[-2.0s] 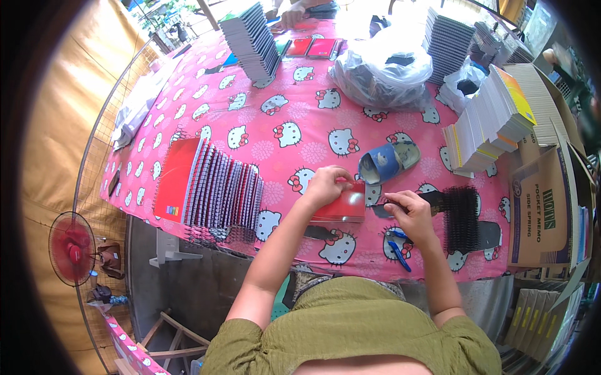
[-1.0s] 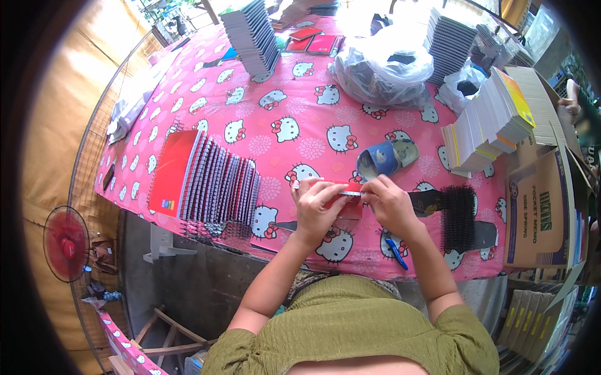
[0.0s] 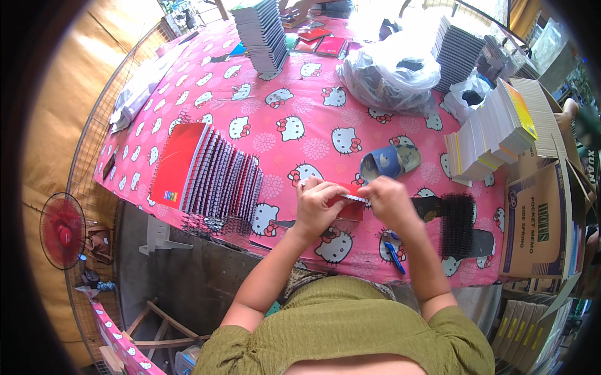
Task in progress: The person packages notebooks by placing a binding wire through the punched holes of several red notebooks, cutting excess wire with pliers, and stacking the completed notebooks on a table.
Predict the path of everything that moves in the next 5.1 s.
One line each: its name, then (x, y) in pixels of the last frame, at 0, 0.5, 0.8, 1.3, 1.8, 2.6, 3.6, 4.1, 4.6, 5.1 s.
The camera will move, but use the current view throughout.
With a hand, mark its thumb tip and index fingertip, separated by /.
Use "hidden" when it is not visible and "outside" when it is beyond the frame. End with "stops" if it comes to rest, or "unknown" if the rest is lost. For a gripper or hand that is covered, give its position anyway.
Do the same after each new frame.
blue slide sandal: (390, 162) (427, 178) (395, 178) (371, 173) (365, 160) (399, 164) stops
blue-handled cutting pliers: (393, 253) (393, 253) (393, 253) (393, 253) (393, 253) (395, 246) (351, 234) (377, 261) stops
red pocket notebook: (344, 198) (347, 193) (350, 194) (345, 196) (342, 198) (342, 184) (341, 185) (309, 224) (188, 164) (181, 165)
black spiral binding wire: (361, 200) (359, 197) (358, 194) (353, 194) (348, 192) (350, 175) (348, 177) (274, 173) (212, 172) (198, 166)
left hand: (346, 203)/(345, 194) (353, 201)/(344, 189) (354, 201)/(345, 183) (352, 197)/(342, 178) (322, 185)/(319, 171) (340, 189)/(333, 179) (330, 206)/(327, 201) (305, 234)/(301, 220) (143, 197)/(161, 171) (137, 210)/(149, 188)
right hand: (369, 192)/(371, 182) (394, 182)/(393, 165) (386, 190)/(387, 171) (379, 184)/(377, 167) (368, 175)/(364, 160) (391, 255)/(405, 235) (365, 242)/(355, 235) (326, 241)/(307, 218) (206, 131)/(204, 117) (236, 137)/(241, 105)

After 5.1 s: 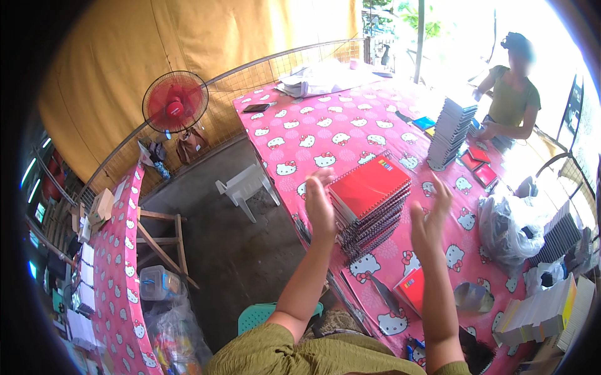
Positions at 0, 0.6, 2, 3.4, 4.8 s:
red pocket notebook: (411, 289) (430, 299) (421, 292) (422, 298) (417, 295)
black spiral binding wire: hidden hidden (443, 320) (436, 308) (431, 306)
left hand: (311, 178)/(326, 173) (403, 275)/(399, 253) (432, 307)/(429, 299) (432, 307)/(429, 302) (421, 300)/(426, 297)
right hand: (418, 204)/(433, 186) (437, 306)/(450, 305) (453, 329)/(457, 322) (437, 313)/(439, 306) (431, 306)/(435, 308)

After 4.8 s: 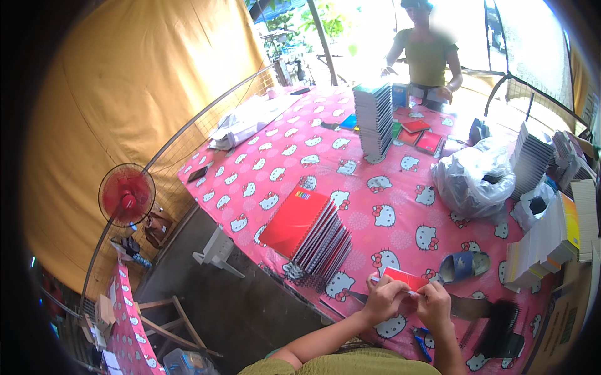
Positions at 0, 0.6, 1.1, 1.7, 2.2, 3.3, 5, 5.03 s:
blue slide sandal: (464, 265) (463, 257) (427, 278) (402, 275) (459, 258) stops
blue-handled cutting pliers: (422, 342) (422, 342) (422, 342) (422, 342) (422, 342) (408, 312) (449, 306) (449, 306)
red pocket notebook: (400, 290) (398, 291) (400, 290) (392, 293) (397, 276) (385, 279) (292, 217) (292, 217)
black spiral binding wire: (416, 294) (412, 299) (413, 297) (408, 298) (401, 270) (397, 269) (275, 205) (275, 205)
left hand: (405, 293)/(407, 289) (402, 302)/(404, 289) (400, 298)/(405, 278) (372, 285)/(375, 276) (387, 284)/(379, 277) (384, 292)/(380, 288) (393, 276)/(377, 243) (394, 277)/(377, 244)
right hand: (416, 294)/(421, 295) (472, 275)/(479, 262) (436, 284)/(439, 279) (424, 273)/(423, 261) (436, 324)/(456, 298) (408, 338)/(419, 303) (422, 292)/(435, 287) (423, 292)/(436, 288)

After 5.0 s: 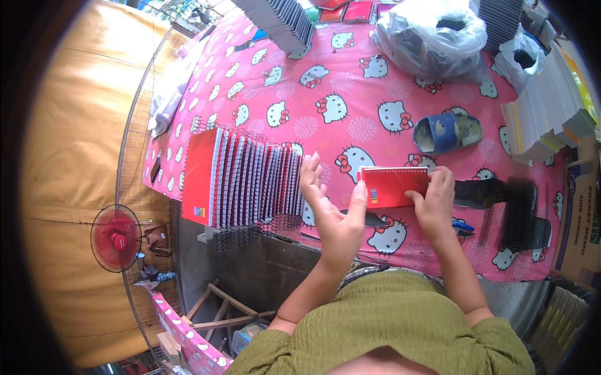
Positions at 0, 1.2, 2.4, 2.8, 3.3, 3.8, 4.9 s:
blue slide sandal: (447, 133) (447, 133) (447, 133) (447, 133) (447, 133) (442, 133) (422, 163)
red pocket notebook: (394, 187) (393, 188) (389, 198) (391, 194) (387, 194) (383, 193) (389, 183)
black spiral binding wire: hidden (435, 193) (414, 196) (415, 194) (411, 193) (409, 193) (404, 194)
left hand: (361, 188)/(319, 155) (411, 197)/(412, 191) (401, 202)/(404, 191) (401, 197)/(401, 186) (400, 198)/(401, 193) (398, 199)/(397, 190) (382, 195)/(370, 172)
right hand: (417, 185)/(430, 178) (461, 193)/(458, 183) (415, 200)/(420, 193) (419, 198)/(420, 188) (417, 197)/(419, 190) (456, 155)/(453, 142) (425, 177)/(425, 161)

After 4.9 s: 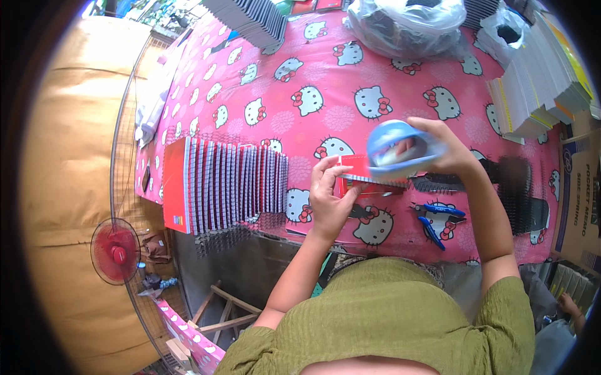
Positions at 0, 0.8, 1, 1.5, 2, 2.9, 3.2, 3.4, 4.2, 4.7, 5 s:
blue slide sandal: (402, 149) (377, 143) (375, 146) (410, 105) (408, 114) stops
red pocket notebook: (371, 172) (375, 175) (377, 177) (367, 178) (331, 247) (332, 224) (341, 227) (340, 228) (327, 259) stops
black spiral binding wire: (385, 183) (385, 183) (388, 183) (371, 165) (350, 236) (366, 231) (378, 233) (378, 236) (343, 251) (358, 239) (350, 239)
left hand: (363, 185)/(347, 163) (344, 181)/(341, 166) (343, 179)/(342, 166) (341, 189)/(331, 169) (322, 254)/(311, 241) (331, 284)/(328, 284) (340, 285)/(337, 285) (340, 290)/(338, 290) (330, 264)/(309, 252) (325, 265)/(309, 254) (322, 263)/(306, 253)
right hand: (406, 163)/(405, 146) (395, 155)/(389, 139) (392, 151)/(387, 133) (431, 117)/(432, 90) (340, 250)/(335, 231) (343, 273)/(334, 263) (352, 274)/(344, 265) (353, 279)/(345, 268) (342, 264)/(334, 243) (341, 256)/(329, 243) (341, 252)/(325, 242)

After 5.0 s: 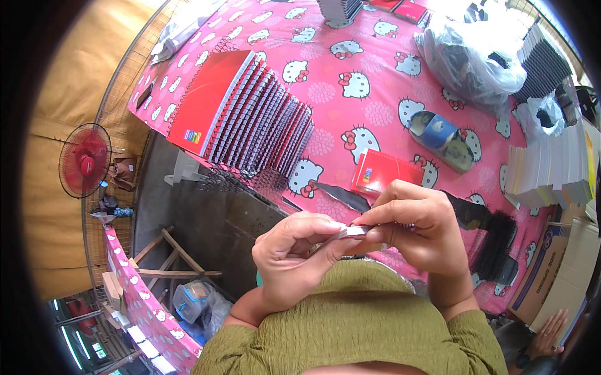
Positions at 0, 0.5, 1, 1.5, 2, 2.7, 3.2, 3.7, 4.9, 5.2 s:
red pocket notebook: (357, 237) (351, 235) (346, 233) (351, 233) (356, 232) (351, 227) (355, 228) (346, 228) (357, 224) (349, 222)
black spiral binding wire: (387, 226) (372, 220) (374, 217) (381, 218) (385, 220) (376, 217) (379, 215) (373, 220) (383, 212) (362, 214)
left hand: (345, 242)/(339, 225) (341, 238)/(334, 223) (336, 237)/(327, 221) (337, 236)/(329, 219) (341, 234)/(333, 216) (332, 236)/(320, 216) (333, 232)/(320, 213) (334, 236)/(323, 220) (337, 233)/(327, 217) (332, 228)/(324, 208)
right hand: (369, 236)/(362, 220) (364, 225)/(355, 214) (357, 234)/(354, 216) (362, 234)/(354, 215) (366, 233)/(359, 216) (364, 226)/(360, 209) (363, 224)/(362, 209) (360, 232)/(355, 217) (364, 223)/(361, 209) (359, 220)/(352, 207)

